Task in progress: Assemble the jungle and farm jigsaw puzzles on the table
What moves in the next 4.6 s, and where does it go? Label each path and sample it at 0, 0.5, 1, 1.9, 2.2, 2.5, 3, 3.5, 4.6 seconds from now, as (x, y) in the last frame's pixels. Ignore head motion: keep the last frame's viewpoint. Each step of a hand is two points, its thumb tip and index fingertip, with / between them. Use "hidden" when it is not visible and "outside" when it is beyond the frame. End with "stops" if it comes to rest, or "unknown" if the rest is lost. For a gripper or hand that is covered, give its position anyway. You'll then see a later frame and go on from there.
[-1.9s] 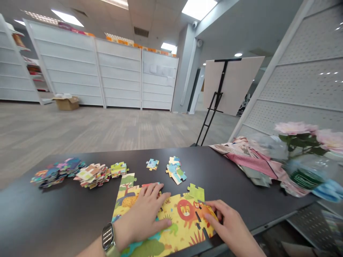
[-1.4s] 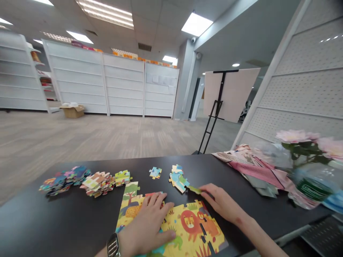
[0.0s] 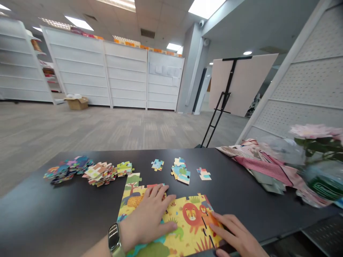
cream, blue and red puzzle piece: (204, 174) (204, 174) (205, 175) (157, 175) (158, 175) stops
blue and yellow elephant puzzle piece: hidden hidden hidden hidden (190, 167) (198, 168) (197, 166) (195, 158) (204, 173)
left hand: (177, 227)/(176, 198) (173, 233)/(192, 218) (175, 227)/(186, 221) (155, 175)/(156, 169) (154, 175)/(157, 169) (154, 176)/(158, 172) (157, 180)/(158, 179) stops
right hand: (218, 248)/(207, 226) (215, 242)/(206, 234) (204, 179)/(200, 172) (177, 177)/(173, 167) (189, 173)/(185, 160) (198, 164)/(193, 159) (196, 168)/(197, 163) (197, 160)/(194, 150) (202, 161)/(198, 161)

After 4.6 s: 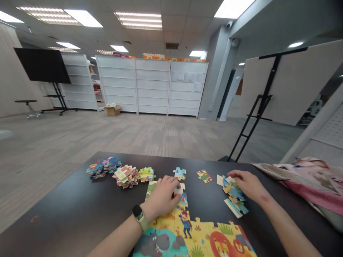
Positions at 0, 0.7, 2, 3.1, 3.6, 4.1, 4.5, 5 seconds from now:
cream and blue elephant puzzle piece: (223, 182) (224, 182) (195, 192) (191, 192) stops
blue and yellow elephant puzzle piece: (234, 192) (234, 192) (234, 192) (234, 192) (234, 192) (234, 192) (236, 195) (194, 203)
right hand: (233, 180)/(227, 178) (224, 186)/(219, 172) (196, 186)/(190, 180) (212, 190)/(203, 186) unknown

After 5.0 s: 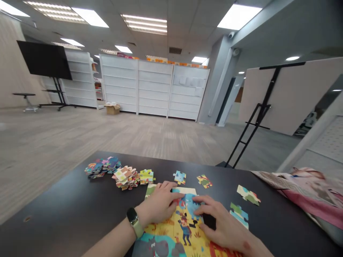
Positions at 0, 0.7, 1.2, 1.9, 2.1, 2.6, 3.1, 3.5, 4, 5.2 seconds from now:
light blue baby elephant puzzle piece: (180, 177) (180, 177) (180, 177) (206, 213) (206, 213) (209, 215) (211, 215) (211, 219) stops
green, blue and cream edge puzzle piece: (240, 215) (240, 215) (240, 215) (240, 215) (240, 215) (240, 215) (240, 215) (240, 215) (240, 215) (209, 192)
left hand: (175, 201)/(186, 197) (184, 220)/(189, 224) (185, 221)/(189, 222) (182, 218)/(191, 222) (194, 234)/(206, 220) (202, 248)/(215, 229) (199, 248)/(208, 227) (200, 247)/(211, 228) outside/(212, 231) (201, 252)/(207, 229)
right hand: (202, 224)/(194, 215) (207, 228)/(196, 226) (186, 185)/(182, 174) (215, 223)/(204, 216) (217, 224)/(206, 219) (222, 229)/(209, 222) (223, 230)/(211, 222) (224, 232)/(211, 227) (249, 206)/(240, 199) (207, 191)/(203, 183)

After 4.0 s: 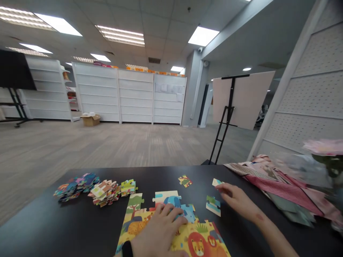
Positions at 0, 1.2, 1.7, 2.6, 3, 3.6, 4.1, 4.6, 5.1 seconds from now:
green, blue and cream edge puzzle piece: (213, 206) (186, 190) (186, 189) (182, 194) stops
yellow tree branch puzzle piece: (185, 181) (185, 181) (185, 181) (185, 181) (188, 182) (197, 191) (193, 198) (191, 198) (188, 205)
left hand: outside/(190, 224) (181, 247)/(186, 224) (185, 255)/(187, 223) (191, 255)/(186, 221) (185, 232)/(183, 216) (179, 214)/(182, 213) (179, 215)/(182, 213) (179, 210)/(182, 203) (179, 211)/(182, 207)
right hand: (220, 194)/(214, 190) (185, 189)/(182, 182) (186, 184)/(183, 179) (183, 192)/(178, 190) (196, 189)/(186, 185) (199, 197)/(194, 187) (195, 205)/(191, 196) (192, 191)/(187, 181) (188, 197)/(182, 186)

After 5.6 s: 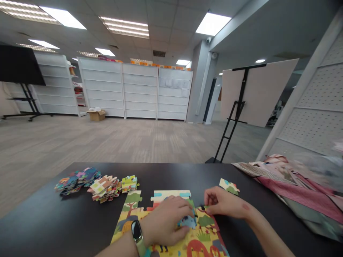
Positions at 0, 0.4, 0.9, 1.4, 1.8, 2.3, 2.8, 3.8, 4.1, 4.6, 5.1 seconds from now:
cream treetop and cloud puzzle piece: (229, 187) (229, 187) (229, 186) (216, 189) (187, 205) (151, 193) (151, 190) (157, 209) (148, 197) (145, 196) (144, 200)
green treetop corner puzzle piece: hidden hidden hidden (212, 195) (193, 190) (201, 184) (193, 190) (199, 196) stops
left hand: (187, 231)/(195, 221) (192, 243)/(203, 227) (198, 251)/(205, 231) (199, 253)/(204, 229) (182, 200)/(180, 191) (151, 186)/(153, 182) (152, 185)/(150, 181) (161, 221)/(167, 203) (148, 205)/(153, 191) (144, 204)/(149, 191) (142, 208)/(149, 204)
right hand: (208, 214)/(208, 208) (209, 213)/(208, 208) (224, 185)/(221, 182) (213, 190)/(216, 184) (193, 187)/(194, 189) (200, 178)/(203, 184) (190, 188)/(190, 180) (200, 194)/(198, 192) (200, 196)/(198, 193) (200, 188)/(197, 182) (199, 191)/(194, 184)

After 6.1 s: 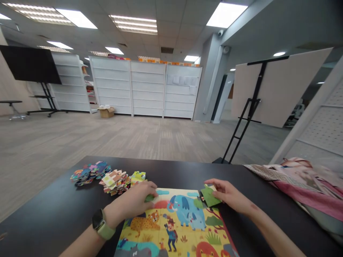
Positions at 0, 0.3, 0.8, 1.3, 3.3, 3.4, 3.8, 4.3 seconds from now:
jungle jigsaw puzzle: (174, 231) (174, 231) (174, 231) (174, 231) (233, 224) (235, 222) (249, 214) (267, 204)
green treetop corner puzzle piece: (210, 196) (213, 192) (208, 197) (207, 196) (248, 198) (252, 199) hidden hidden
left hand: (153, 205)/(159, 203) (152, 204)/(159, 202) (151, 203)/(158, 200) (156, 219)/(159, 199) outside/(227, 211) outside/(230, 211) (183, 188)/(187, 173) (126, 184)/(126, 168)
right hand: (208, 192)/(204, 185) (211, 183)/(207, 183) (204, 193)/(200, 187) (207, 198)/(200, 190) unknown

